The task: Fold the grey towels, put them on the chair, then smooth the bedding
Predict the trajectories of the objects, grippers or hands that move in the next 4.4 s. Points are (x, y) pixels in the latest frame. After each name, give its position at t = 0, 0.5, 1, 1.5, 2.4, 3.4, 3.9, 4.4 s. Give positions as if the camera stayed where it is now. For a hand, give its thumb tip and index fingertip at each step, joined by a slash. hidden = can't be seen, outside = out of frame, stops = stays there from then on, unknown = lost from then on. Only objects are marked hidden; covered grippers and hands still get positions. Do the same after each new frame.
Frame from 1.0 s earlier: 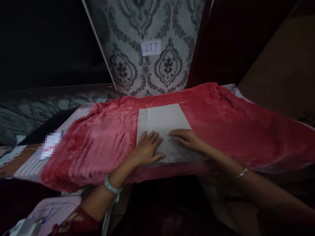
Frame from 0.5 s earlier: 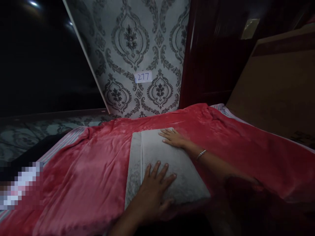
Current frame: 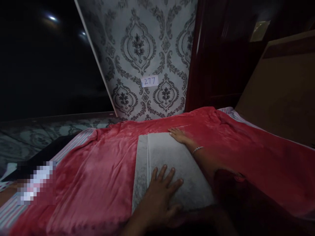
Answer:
left hand: (178, 211)/(184, 181) (171, 200)/(176, 194) (167, 149)/(165, 139) (160, 139)/(156, 132) (180, 145)/(180, 136) (164, 158)/(166, 148) (152, 168)/(157, 160) (133, 188)/(153, 182)
right hand: (170, 133)/(169, 130) (155, 180)/(147, 169) (154, 188)/(144, 172) (153, 186)/(145, 172) (158, 207)/(148, 181) unknown

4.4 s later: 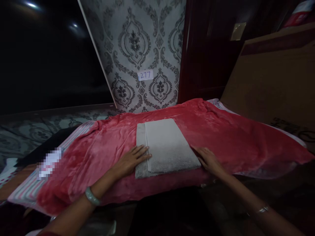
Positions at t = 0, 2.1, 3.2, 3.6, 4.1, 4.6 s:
folded grey towel: (163, 144) (161, 144) (159, 144) (159, 143) (158, 146) (144, 158)
left hand: (135, 161)/(150, 155) (142, 133)/(143, 130) (138, 112)/(137, 109) (146, 163)/(151, 170) (142, 155)/(140, 151) (119, 167)/(119, 165)
right hand: (197, 156)/(189, 146) (177, 128)/(176, 126) (172, 142)/(170, 143) (174, 139)/(171, 139) (181, 140)/(178, 140) (172, 136)/(171, 135)

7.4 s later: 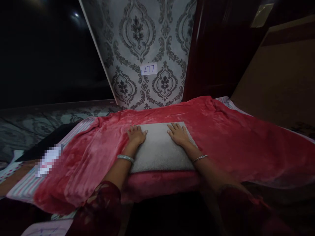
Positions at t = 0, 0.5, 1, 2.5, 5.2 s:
left hand: (148, 131)/(142, 126) (160, 142)/(156, 133) (156, 146)/(154, 136) (145, 132)/(141, 127) (136, 136)/(136, 139)
right hand: (169, 131)/(169, 126) (169, 131)/(169, 126) (170, 134)/(170, 128) (167, 130)/(167, 125) (188, 129)/(188, 132)

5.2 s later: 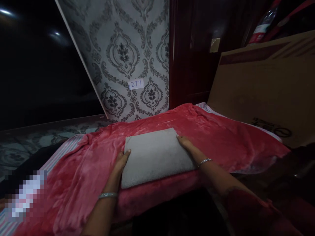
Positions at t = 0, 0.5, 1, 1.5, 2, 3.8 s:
left hand: (130, 149)/(130, 151) (129, 147)/(128, 148) (169, 138)/(168, 132) (150, 140)/(147, 135) (173, 153)/(170, 142) (131, 144)/(132, 145)

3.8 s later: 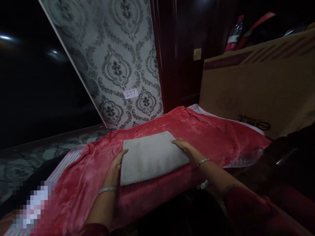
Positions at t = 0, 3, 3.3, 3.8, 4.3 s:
folded grey towel: (151, 155) (257, 152) outside outside outside
left hand: (130, 150)/(131, 150) (232, 118)/(236, 121) outside outside outside
right hand: (172, 141)/(171, 143) outside unknown

